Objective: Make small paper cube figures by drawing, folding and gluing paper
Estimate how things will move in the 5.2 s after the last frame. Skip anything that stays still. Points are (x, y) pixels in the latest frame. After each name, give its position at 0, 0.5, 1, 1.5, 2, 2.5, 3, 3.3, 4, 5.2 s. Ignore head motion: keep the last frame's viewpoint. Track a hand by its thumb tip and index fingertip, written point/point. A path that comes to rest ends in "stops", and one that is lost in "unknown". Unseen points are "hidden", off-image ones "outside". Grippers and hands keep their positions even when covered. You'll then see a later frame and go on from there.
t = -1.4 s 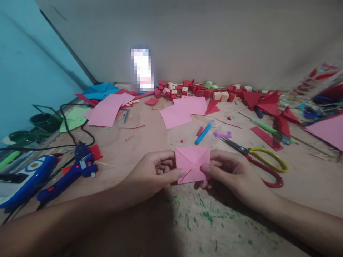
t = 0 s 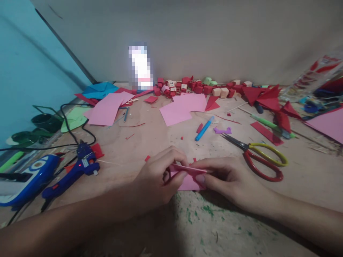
folded pink paper square: (189, 177) (191, 178) (195, 168) (192, 173) (193, 171) (192, 170) (191, 170) (191, 170) (192, 170) (195, 165)
left hand: (184, 172)/(188, 170) (178, 174)/(190, 178) (186, 180)/(195, 160) (182, 174)/(188, 166) (187, 176)/(193, 165) (186, 169)/(190, 169) (185, 163)/(187, 167) (184, 166)/(185, 172) (186, 166)/(186, 173) (197, 155)/(190, 166)
right hand: (193, 174)/(183, 175) (204, 172)/(188, 171) (200, 164)/(193, 157) (195, 172)/(188, 164) (195, 171)/(190, 166) (196, 169)/(191, 170) (198, 166)/(192, 168) (200, 166)/(195, 179) (198, 165)/(200, 182) (201, 157)/(197, 177)

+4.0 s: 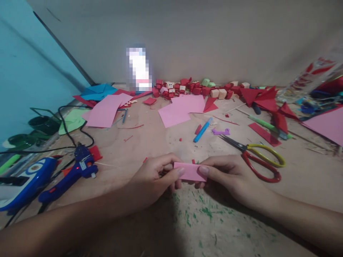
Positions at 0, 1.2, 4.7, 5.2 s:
folded pink paper square: (190, 172) (193, 167) (180, 152) (180, 153)
left hand: (184, 168)/(185, 175) (195, 157)/(188, 168) (180, 150)/(173, 165) (180, 149)/(174, 163)
right hand: (197, 167)/(198, 184) (198, 160)/(196, 179) unknown

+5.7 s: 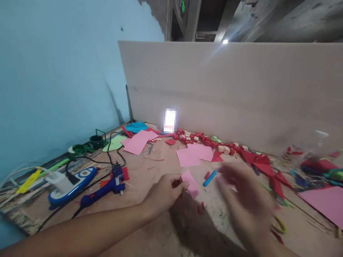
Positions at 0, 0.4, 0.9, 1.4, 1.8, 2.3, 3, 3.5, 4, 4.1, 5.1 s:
folded pink paper square: (190, 184) (194, 194) (195, 188) (196, 192) (195, 193) (195, 197) (195, 190) (195, 194) (192, 188) (193, 189) (196, 193)
left hand: (190, 183)/(185, 195) (198, 192)/(193, 198) (192, 187)/(191, 188) (192, 189)/(191, 190) (195, 190)/(195, 191) (193, 191)/(193, 190) (194, 189)/(189, 182) (197, 192)/(192, 193) (191, 181)/(188, 188) (192, 183)/(189, 190) (192, 186)/(190, 196)
right hand: (207, 188)/(209, 171) (192, 203)/(189, 181) (197, 191)/(195, 196) (197, 193)/(195, 196) (197, 197)/(193, 197) (198, 194)/(191, 190) (203, 187)/(194, 184) (195, 192)/(191, 198) (198, 191)/(192, 189) (199, 189)/(191, 191) (198, 192)/(197, 202)

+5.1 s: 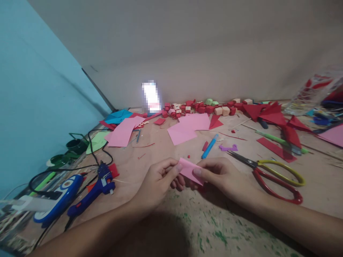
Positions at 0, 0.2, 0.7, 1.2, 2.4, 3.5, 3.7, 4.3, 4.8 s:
folded pink paper square: (190, 171) (195, 178) (197, 178) (199, 185) (193, 184) (186, 171) (194, 171) (189, 169) (190, 168)
left hand: (184, 166)/(186, 175) (189, 172)/(190, 180) (190, 178)/(190, 185) (193, 182)/(190, 190) (188, 172)/(186, 182) (181, 162)/(181, 172) (187, 171)/(186, 180) (186, 172)/(184, 163) (195, 186)/(192, 157)
right hand: (191, 171)/(193, 181) (191, 172)/(191, 182) (189, 174)/(190, 181) (190, 176)/(191, 180) (188, 176)/(189, 190) (190, 167)/(192, 179) (195, 160)/(196, 174) (194, 162)/(195, 177) (191, 174)/(187, 167)

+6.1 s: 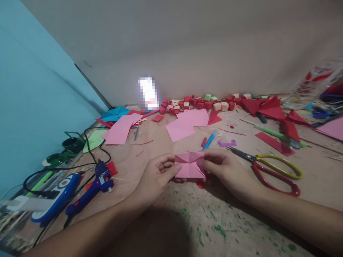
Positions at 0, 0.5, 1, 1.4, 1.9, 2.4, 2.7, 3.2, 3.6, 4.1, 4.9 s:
folded pink paper square: (190, 165) (189, 168) (187, 169) (187, 171) (191, 177) (191, 176) (194, 172) (191, 170) (192, 170) (185, 161) (189, 163)
left hand: (188, 164)/(186, 164) (178, 162)/(181, 160) (187, 168)/(184, 159) (186, 171)/(183, 160) (188, 171)/(186, 179) (188, 172)/(187, 168) (186, 178)/(190, 165) (186, 168)/(181, 161) (189, 167)/(186, 172) (180, 158)/(178, 163) (181, 160)/(177, 168)
right hand: (196, 165)/(195, 167) (196, 162)/(189, 163) (198, 164)/(186, 168) (192, 164)/(186, 164) (189, 171)/(193, 182) (190, 169)/(194, 181) (192, 162)/(189, 167) (189, 167)/(185, 159) (189, 169)/(189, 172) (197, 156)/(191, 156) (193, 159)/(196, 168)

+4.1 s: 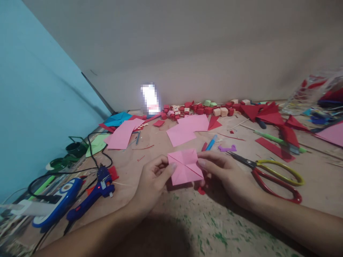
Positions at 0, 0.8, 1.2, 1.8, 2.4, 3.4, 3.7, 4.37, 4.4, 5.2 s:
folded pink paper square: (185, 166) (189, 168) (189, 166) (189, 167) (190, 169) (195, 171) (197, 167) (194, 165) (194, 165) (186, 159)
left hand: (180, 163)/(178, 168) (181, 165)/(177, 173) (180, 168)/(175, 158) (180, 168)/(177, 157) (182, 169)/(183, 165) (181, 174)/(175, 155) (188, 185)/(193, 178) (186, 173)/(189, 178) (186, 172)/(188, 176) (178, 163)/(180, 166)
right hand: (196, 161)/(191, 161) (193, 164)/(196, 173) (193, 164)/(194, 169) (193, 163)/(197, 173) (194, 165)/(200, 175) (190, 169)/(196, 176) (192, 163)/(194, 170) (193, 165)/(191, 163) (194, 163)/(192, 159) (192, 165)/(195, 170)

